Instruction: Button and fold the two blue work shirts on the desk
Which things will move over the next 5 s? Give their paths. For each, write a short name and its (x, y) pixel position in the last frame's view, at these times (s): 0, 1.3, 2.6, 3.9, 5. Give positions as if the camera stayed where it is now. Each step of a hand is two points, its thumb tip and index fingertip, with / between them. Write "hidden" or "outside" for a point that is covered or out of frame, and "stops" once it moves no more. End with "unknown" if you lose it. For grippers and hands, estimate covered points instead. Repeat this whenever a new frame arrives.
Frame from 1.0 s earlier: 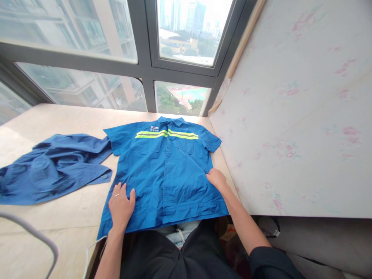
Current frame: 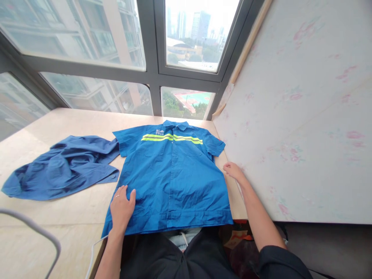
left hand: (134, 190)/(128, 185) (133, 189)/(126, 185) (118, 194)/(114, 206) (167, 195)/(170, 191) (173, 193)/(175, 190)
right hand: (222, 169)/(222, 170) (213, 149)/(213, 150) (216, 184)/(214, 183) (179, 193)/(169, 193) (182, 193)/(173, 191)

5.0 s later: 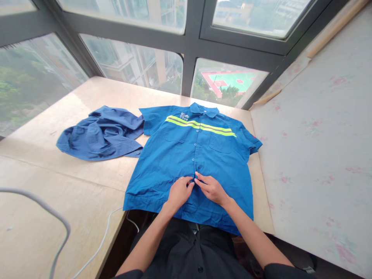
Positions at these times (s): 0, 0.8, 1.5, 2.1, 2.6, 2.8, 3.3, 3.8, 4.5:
left hand: (193, 182)/(194, 179) (192, 183)/(192, 187) (190, 182)/(191, 184) (187, 183)/(188, 180) (187, 179)/(189, 181) (188, 179)/(189, 181) (190, 178)/(191, 180) stops
right hand: (202, 185)/(193, 180) (198, 185)/(194, 184) (196, 180)/(191, 175) (193, 180)/(192, 179) (192, 179)/(191, 180) (192, 179)/(193, 182) (196, 179)/(192, 181) stops

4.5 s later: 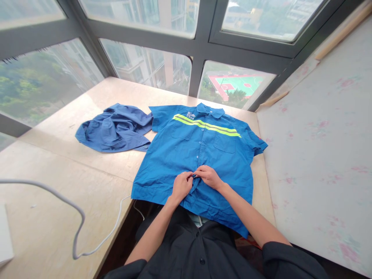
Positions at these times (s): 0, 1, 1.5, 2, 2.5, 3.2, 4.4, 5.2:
left hand: (191, 177)/(196, 176) (193, 177)/(194, 176) (192, 176)/(193, 176) (192, 176)/(194, 177) (192, 174)/(193, 177) (194, 184)/(198, 175) (172, 210)/(177, 183) (195, 161)/(199, 155)
right hand: (199, 173)/(193, 176) (196, 171)/(193, 170) (196, 178)/(193, 180) (195, 178)/(195, 180) (196, 177)/(196, 180) (202, 174)/(201, 166) (211, 175)/(213, 164) (210, 175)/(213, 165)

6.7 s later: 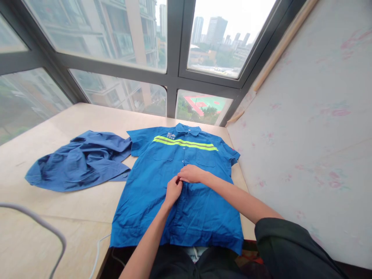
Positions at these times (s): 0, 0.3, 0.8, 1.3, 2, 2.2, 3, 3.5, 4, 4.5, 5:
left hand: (180, 180)/(184, 180) (183, 183)/(187, 180) (182, 184)/(187, 181) (181, 183)/(185, 179) (182, 184)/(186, 180) (182, 184)/(186, 180) (174, 175)/(176, 175) (178, 177)/(180, 175) (184, 181)/(186, 178) (184, 176)/(184, 178) (184, 175)/(184, 177)
right hand: (180, 179)/(181, 178) (186, 182)/(186, 180) (186, 178)/(184, 181) stops

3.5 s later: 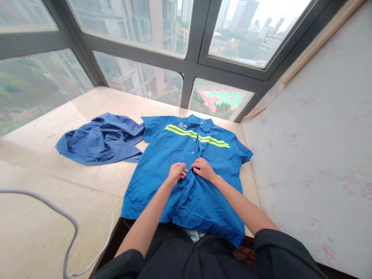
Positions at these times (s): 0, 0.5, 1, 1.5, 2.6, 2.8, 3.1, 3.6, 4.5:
left hand: (186, 166)/(187, 165) (191, 171)/(194, 168) (192, 166)/(192, 168) (192, 165)/(192, 167) (189, 169)/(193, 168) (190, 169)/(193, 168) (190, 168)/(192, 169) (187, 169)/(188, 165) (186, 185)/(185, 172)
right hand: (193, 167)/(190, 168) (196, 168)/(193, 168) (196, 168)/(191, 167) (195, 167)/(189, 163) (193, 166)/(191, 168) (193, 166)/(191, 168) (195, 165)/(193, 164) (190, 169)/(190, 168) (217, 179)/(220, 169)

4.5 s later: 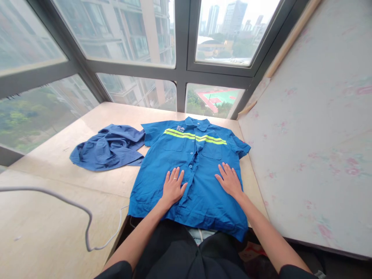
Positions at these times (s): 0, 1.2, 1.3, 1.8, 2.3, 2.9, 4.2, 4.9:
left hand: (186, 183)/(184, 171) (189, 173)/(186, 164) (190, 174)/(189, 164) (188, 178)/(191, 170) (191, 180)/(190, 170) (192, 183)/(190, 170) (189, 156)/(190, 155) (192, 155)/(192, 157)
right hand: (217, 175)/(218, 165) (209, 162)/(205, 157) (198, 161)/(193, 154) (190, 156)/(188, 157) (192, 157)/(190, 159) (192, 168)/(188, 161) (194, 154)/(192, 155) (194, 154)/(195, 156)

